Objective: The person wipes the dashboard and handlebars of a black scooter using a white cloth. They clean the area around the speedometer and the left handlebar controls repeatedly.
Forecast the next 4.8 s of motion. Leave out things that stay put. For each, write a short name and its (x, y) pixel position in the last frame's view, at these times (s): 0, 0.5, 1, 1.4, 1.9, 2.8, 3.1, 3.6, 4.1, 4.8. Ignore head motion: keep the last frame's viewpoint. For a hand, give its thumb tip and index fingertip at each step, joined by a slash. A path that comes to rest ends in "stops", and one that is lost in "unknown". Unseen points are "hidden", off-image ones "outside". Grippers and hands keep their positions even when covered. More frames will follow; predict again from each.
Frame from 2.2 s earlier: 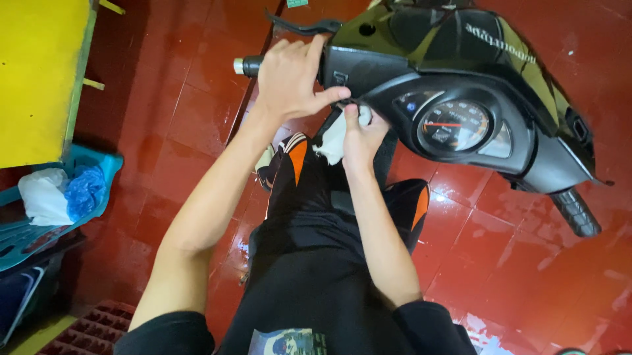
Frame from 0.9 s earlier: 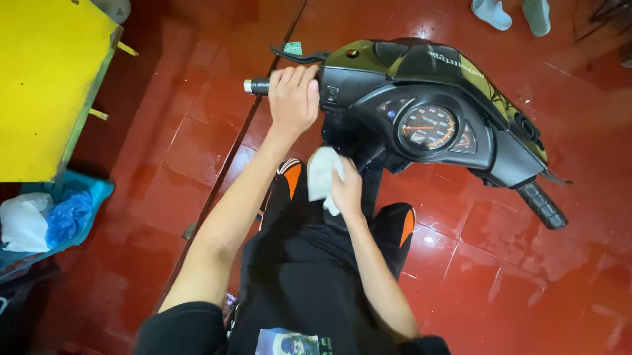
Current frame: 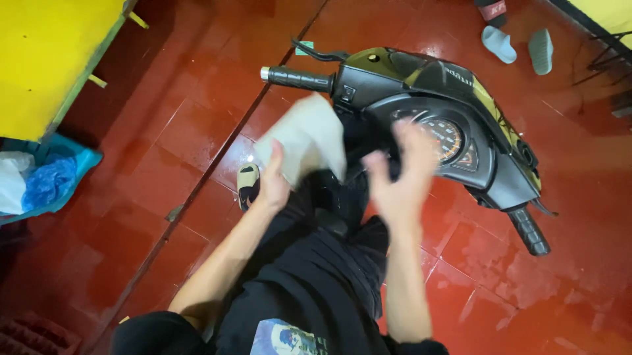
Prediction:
white cloth: (304, 136) (318, 92) (304, 143) (343, 105) (321, 158) (325, 151) (296, 138) (356, 128) (318, 146) (315, 192)
left hand: (279, 140)/(298, 132) (351, 124)/(340, 89) (322, 139)/(301, 131) (338, 124)/(343, 76) (325, 161)/(323, 113) (329, 158)/(328, 133) (302, 120)/(289, 123) (368, 149)/(362, 157) (331, 155)/(333, 133) (319, 185)/(321, 176)
right hand: (365, 151)/(393, 124) (413, 119)/(446, 95) (411, 116)/(446, 92) (411, 119)/(445, 97) (411, 119)/(444, 95) (413, 120)/(446, 96) (411, 119)/(443, 96) (409, 118)/(441, 98) stops

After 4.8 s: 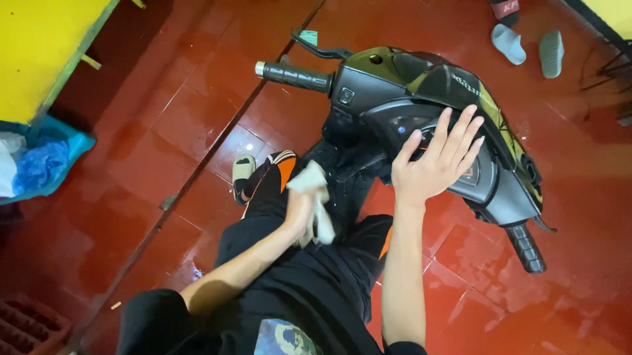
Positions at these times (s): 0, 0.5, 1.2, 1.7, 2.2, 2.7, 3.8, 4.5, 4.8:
white cloth: (313, 195) (345, 137) (365, 104) (339, 159) (409, 139) (298, 182) (361, 164) (382, 240) (403, 223)
left hand: (317, 189)/(320, 179) (361, 128)/(365, 134) (369, 130)/(362, 126) (367, 173)/(375, 154) (397, 157)/(424, 114) (306, 180)/(301, 167) (337, 131)/(367, 134) (435, 224)/(455, 203) (454, 169)/(478, 149)
right hand: (417, 128)/(448, 108) (421, 130)/(449, 110) (420, 133)/(449, 113) (420, 131)/(448, 110) (428, 135)/(443, 109) (422, 136)/(446, 114) (418, 134)/(438, 112) (389, 232)/(393, 225) (411, 216)/(413, 210)

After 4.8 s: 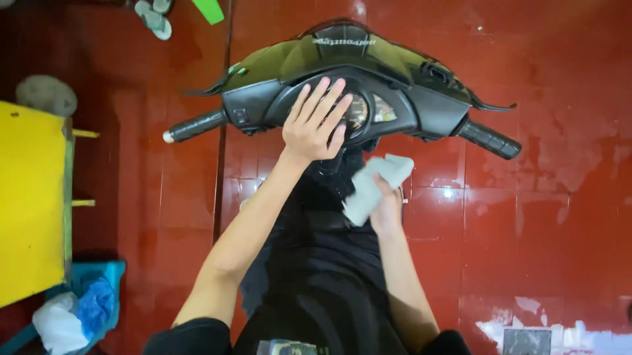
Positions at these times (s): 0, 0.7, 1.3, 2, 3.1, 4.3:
white cloth: (375, 185) (436, 119) (375, 130) (374, 123) (385, 106) (382, 112)
left hand: (345, 125)/(353, 94) (344, 126)/(354, 91) (329, 128)/(339, 107) (274, 77)/(271, 60) (274, 78)/(276, 62) (274, 79)/(278, 62)
right hand: (375, 175)/(379, 168) (408, 138)/(432, 132) (373, 143)/(386, 144) (379, 110)/(397, 97) (388, 118)/(382, 85) (378, 129)/(388, 90)

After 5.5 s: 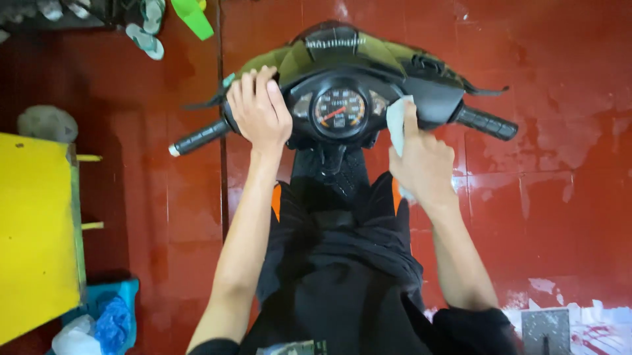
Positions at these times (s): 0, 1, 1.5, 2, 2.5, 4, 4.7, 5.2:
white cloth: (398, 128) (292, 105) (309, 170) (365, 177) (311, 94) (258, 142) (269, 110) (317, 132)
left hand: (273, 81)/(276, 67) (249, 72)/(245, 70) (268, 107)/(257, 104) (322, 123)/(300, 90) (234, 101)/(222, 78) (235, 107)/(226, 83) (234, 105)/(229, 83) (265, 94)/(250, 65)
right hand: (395, 150)/(414, 106) (282, 124)/(307, 80) (299, 165)/(294, 140) (357, 169)/(356, 159) (306, 112)/(320, 74) (264, 159)/(256, 121) (259, 126)/(290, 86) (324, 152)/(318, 117)

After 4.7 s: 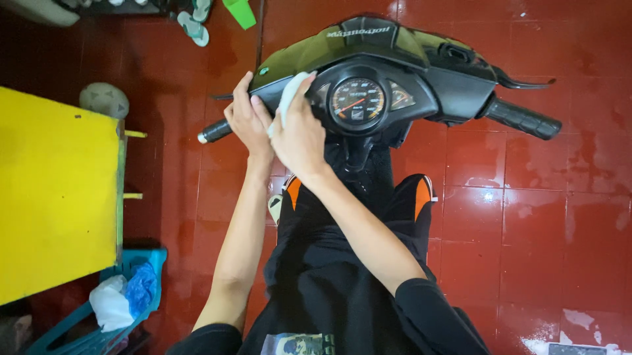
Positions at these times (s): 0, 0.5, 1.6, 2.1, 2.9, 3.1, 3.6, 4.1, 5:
white cloth: (289, 101) (334, 124) (405, 101) (409, 186) (415, 203) (408, 157) (393, 102) stops
left hand: (255, 95)/(252, 72) (284, 84)/(270, 55) (335, 70)/(342, 47) (397, 108)/(401, 76) (395, 127)/(414, 123) (324, 46)/(332, 37) (327, 48)/(328, 40) (328, 50)/(330, 45) (323, 51)/(327, 52)
right hand: (278, 117)/(311, 77) (340, 146)/(335, 109) (399, 127)/(418, 104) (405, 183)/(415, 155) (408, 194)/(423, 167) (407, 171)/(412, 136) (399, 115)/(407, 70) (396, 125)/(425, 76) (400, 119)/(398, 78)

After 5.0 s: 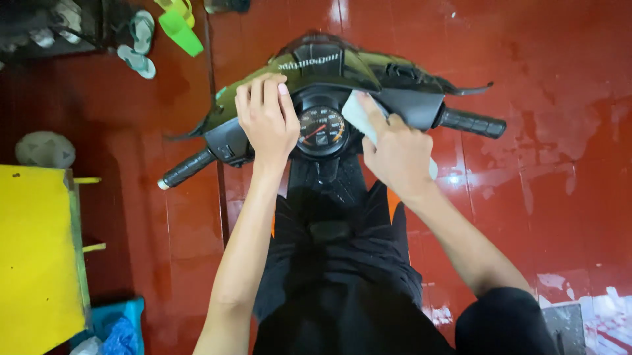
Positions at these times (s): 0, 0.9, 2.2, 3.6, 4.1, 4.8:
white cloth: (362, 116) (378, 130) (332, 107) (278, 124) (318, 198) (369, 108)
left hand: (283, 83)/(288, 82) (284, 78)/(291, 75) (228, 80)/(236, 82) (233, 113)/(244, 89) (273, 108)/(253, 84) (273, 108)/(261, 88)
right hand: (369, 135)/(362, 97) (377, 149)/(386, 105) (322, 135)/(347, 105) (281, 149)/(288, 100) (305, 196)/(299, 171) (374, 126)/(373, 91)

